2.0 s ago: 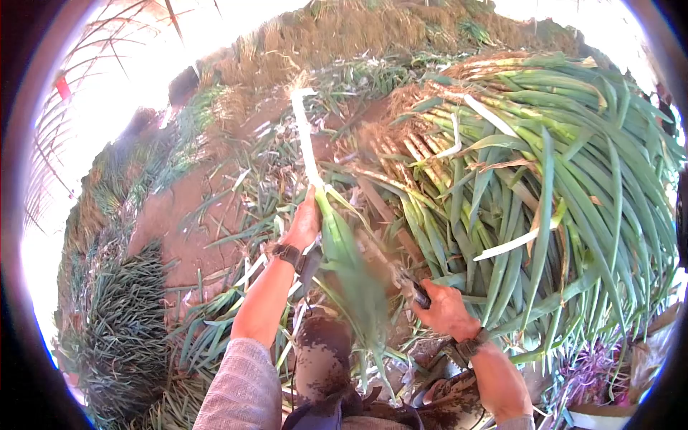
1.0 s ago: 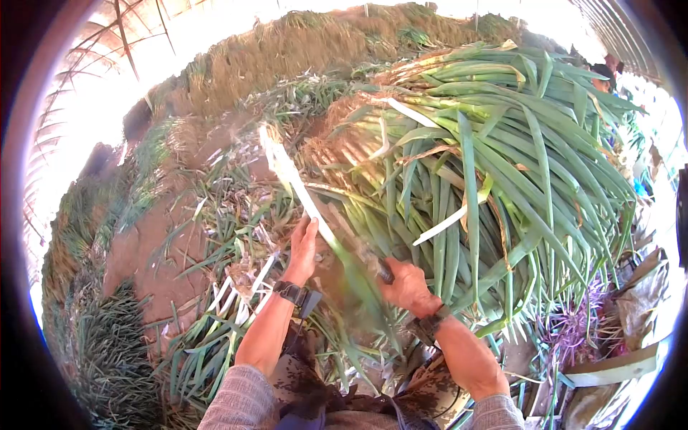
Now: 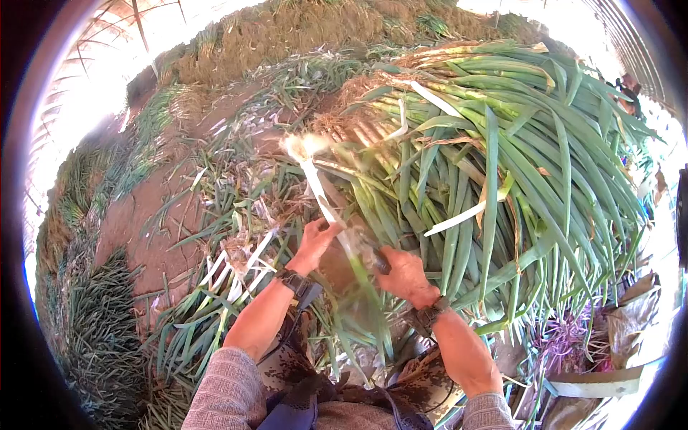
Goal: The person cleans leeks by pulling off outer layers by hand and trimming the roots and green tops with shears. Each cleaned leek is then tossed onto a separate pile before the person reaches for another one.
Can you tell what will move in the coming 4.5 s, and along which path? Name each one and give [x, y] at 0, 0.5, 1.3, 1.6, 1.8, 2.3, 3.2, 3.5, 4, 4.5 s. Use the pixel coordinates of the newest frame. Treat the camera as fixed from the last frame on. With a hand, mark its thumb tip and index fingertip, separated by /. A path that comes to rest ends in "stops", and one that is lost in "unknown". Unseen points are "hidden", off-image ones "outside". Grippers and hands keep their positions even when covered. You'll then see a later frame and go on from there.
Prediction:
shears with dark handle: [373, 256] [381, 256] [412, 278] [471, 263] [478, 271] [531, 222] [541, 241] [529, 282] [506, 295] [515, 298]
leek with white stalk: [350, 253] [348, 272] [168, 256] hidden hidden hidden hidden hidden hidden hidden
leek with clean white stalk: [458, 115] [458, 115] [458, 115] [458, 115] [458, 115] [450, 138] [433, 180] [423, 246] [408, 261] [427, 237]
bunch of leeks with roots: hidden hidden hidden hidden hidden hidden [494, 113] [481, 186] [436, 238] [436, 238]
left hand: [340, 221]/[342, 221] [336, 238]/[341, 241] [178, 215]/[172, 214] [303, 197]/[301, 203] [348, 180]/[345, 181] [476, 99]/[466, 77] [510, 178]/[497, 167] [497, 273]/[508, 244] [395, 254]/[395, 259] [423, 208]/[422, 217]
right hand: [376, 263]/[383, 251] [384, 267]/[390, 251] [417, 297]/[425, 286] [471, 291]/[480, 290] [480, 296]/[488, 291] [528, 254]/[531, 249] [535, 281]/[533, 276] [521, 313]/[523, 310] [514, 315]/[524, 307] [516, 320]/[525, 308]

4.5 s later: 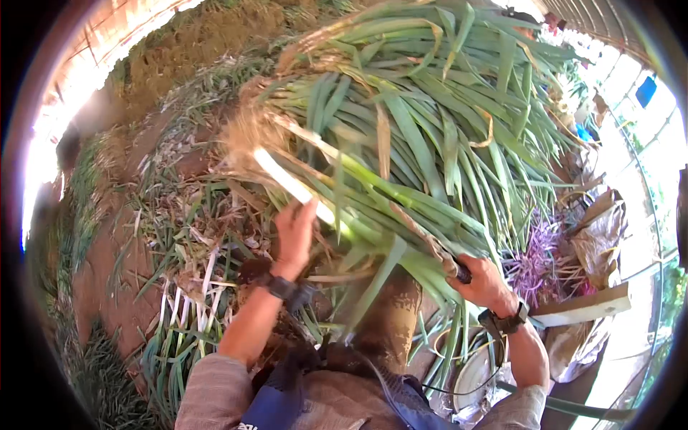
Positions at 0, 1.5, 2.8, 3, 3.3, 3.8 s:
shears with dark handle: [443, 256] [392, 220] [335, 223] [360, 231] [400, 264] [423, 275]
leek with clean white stalk: [333, 220] [119, 107] [212, 151] [172, 149] [100, 184] hidden
left hand: [313, 196]/[317, 204] [90, 76]/[101, 70] [195, 135]/[229, 154] [150, 132]/[185, 139] [85, 175]/[109, 171] [278, 227]/[289, 232]
right hand: [450, 278]/[458, 263] [406, 235]/[409, 217] [348, 238]/[357, 222] [372, 247]/[381, 229] [417, 274]/[423, 263] [441, 283]/[443, 267]

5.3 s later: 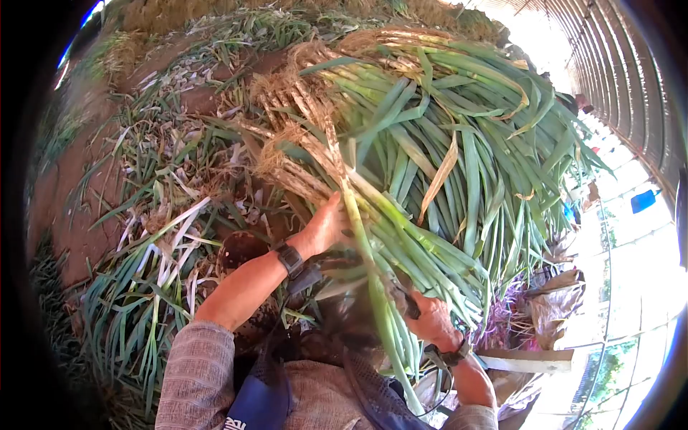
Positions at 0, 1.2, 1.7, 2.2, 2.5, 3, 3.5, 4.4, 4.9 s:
shears with dark handle: [401, 296] [449, 305] [411, 316] [414, 324] [417, 321] [411, 302] [397, 258] [399, 226] [395, 220]
left hand: [338, 187]/[360, 200] [354, 197]/[360, 203] [350, 187]/[358, 202] [352, 189]/[352, 199] [349, 189]/[349, 199] [335, 176]/[356, 196] [339, 187]/[352, 192] [341, 203]/[352, 206] [343, 209]/[346, 208]
right hand: [402, 306]/[410, 299] [448, 314]/[448, 310] [417, 328]/[423, 325] [416, 335]/[425, 336] [419, 332]/[429, 331] [411, 308]/[421, 310] [395, 259]/[402, 253] [399, 233]/[411, 226] [395, 228]/[408, 223]

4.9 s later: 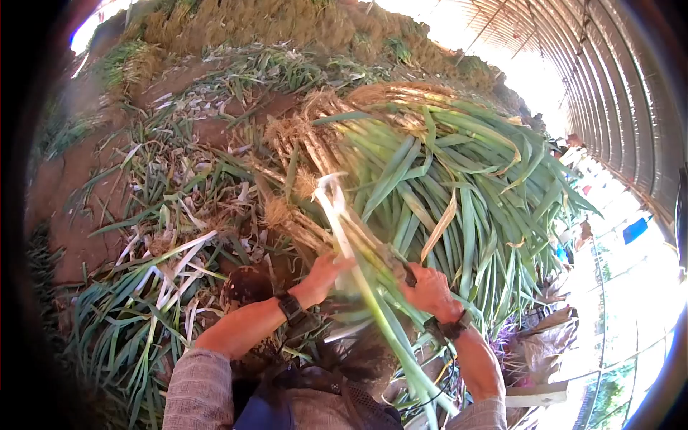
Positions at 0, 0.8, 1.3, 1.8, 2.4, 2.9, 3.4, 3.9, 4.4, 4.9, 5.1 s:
shears with dark handle: [399, 268] [425, 318] [429, 329] [421, 326] [431, 324] [438, 336] [410, 313] [369, 272] [351, 252] [409, 304] [414, 311]
slender leek with loose skin: [365, 292] [342, 331] [353, 354] [341, 342] [353, 317] [338, 286] [330, 293] [330, 298] [324, 291] [320, 282] [325, 290]
thick leek with roots: hidden hidden hidden hidden [375, 283] [368, 275] [359, 279] [356, 277] [356, 278] [352, 274] [357, 278]
left hand: [352, 257]/[353, 255] [327, 297]/[328, 307] [353, 325]/[349, 337] [334, 316]/[335, 325] [356, 266]/[354, 272] [338, 232]/[339, 236] [324, 241]/[328, 244] [323, 252]/[321, 257] [309, 236]/[313, 240] [312, 227]/[311, 231] [322, 238]/[322, 241]
right hand: [399, 275]/[410, 271] [424, 329]/[431, 323] [431, 338]/[438, 336] [422, 327]/[432, 329] [434, 332]/[442, 327] [437, 345]/[443, 340] [412, 316]/[422, 312] [374, 279]/[384, 275] [353, 260]/[363, 254] [412, 316]/[420, 308] [417, 323]/[426, 315]

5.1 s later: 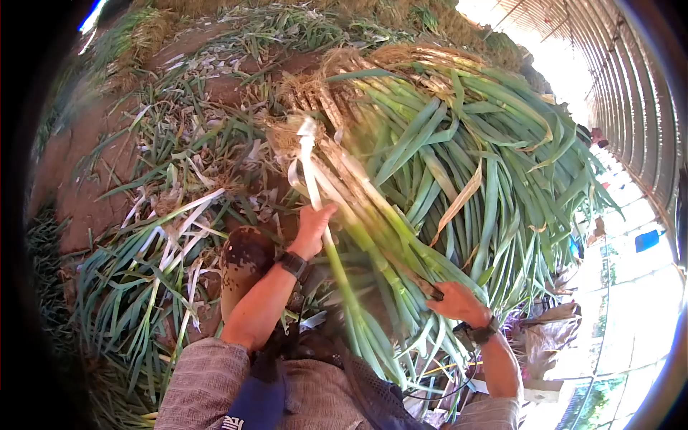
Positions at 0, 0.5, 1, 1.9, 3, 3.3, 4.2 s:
shears with dark handle: [426, 287] [432, 314] [431, 309] [388, 156] [405, 150] [376, 230] [408, 275]
slender leek with loose skin: [332, 256] [334, 262] [345, 259] [350, 319] [342, 301] [328, 289] [183, 139]
thick leek with roots: [368, 245] [361, 245] [364, 255] [364, 320] [355, 302] [340, 289] [201, 137]
left hand: [333, 199]/[333, 202] [335, 200]/[332, 205] [331, 190]/[345, 192] [343, 265]/[354, 271] [316, 216]/[341, 233] [287, 198]/[316, 218] [139, 41]/[152, 42]
right hand: [427, 300]/[437, 292] [436, 332]/[441, 323] [435, 321]/[442, 323] [390, 171]/[395, 177] [388, 179]/[393, 183] [378, 239]/[388, 232] [411, 285]/[418, 276]

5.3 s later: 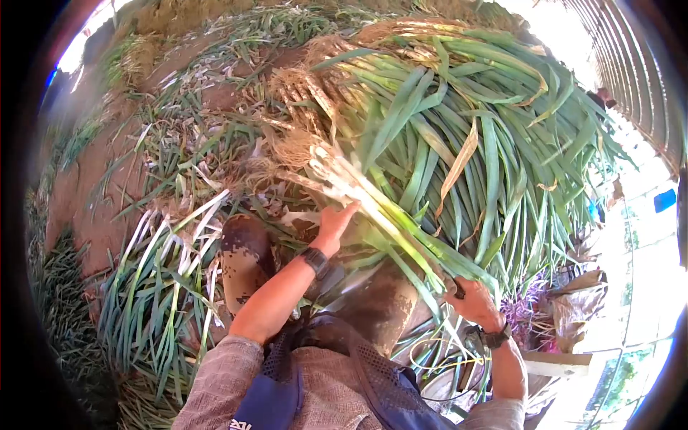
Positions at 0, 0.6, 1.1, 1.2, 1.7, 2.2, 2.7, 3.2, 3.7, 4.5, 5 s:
shears with dark handle: [448, 282] [450, 259] [413, 215] [405, 206] [414, 204] [426, 218] [401, 198] [445, 272] [419, 258] [414, 242] [391, 210]
bunch of leeks with roots: [387, 218] [397, 211] [385, 202] [382, 203] [382, 204] [383, 208] [382, 207] [384, 201] [346, 173] [354, 179] [368, 188]
left hand: [359, 199]/[355, 204] [369, 155]/[361, 169] [350, 170]/[349, 174] [350, 176]/[350, 174] [346, 161]/[345, 167] [344, 153]/[348, 148] [352, 160]/[353, 149] [357, 139]/[359, 139] [309, 97]/[329, 105] [309, 106]/[332, 110] [314, 103]/[356, 112]
right hand: [446, 290]/[456, 290] [452, 272]/[457, 267] [415, 220]/[427, 213] [408, 216]/[418, 204] [413, 211]/[425, 210] [425, 225]/[430, 218] [400, 211]/[411, 206] [447, 289]/[454, 283] [423, 264]/[434, 257] [417, 247]/[426, 242] [399, 216]/[406, 206]

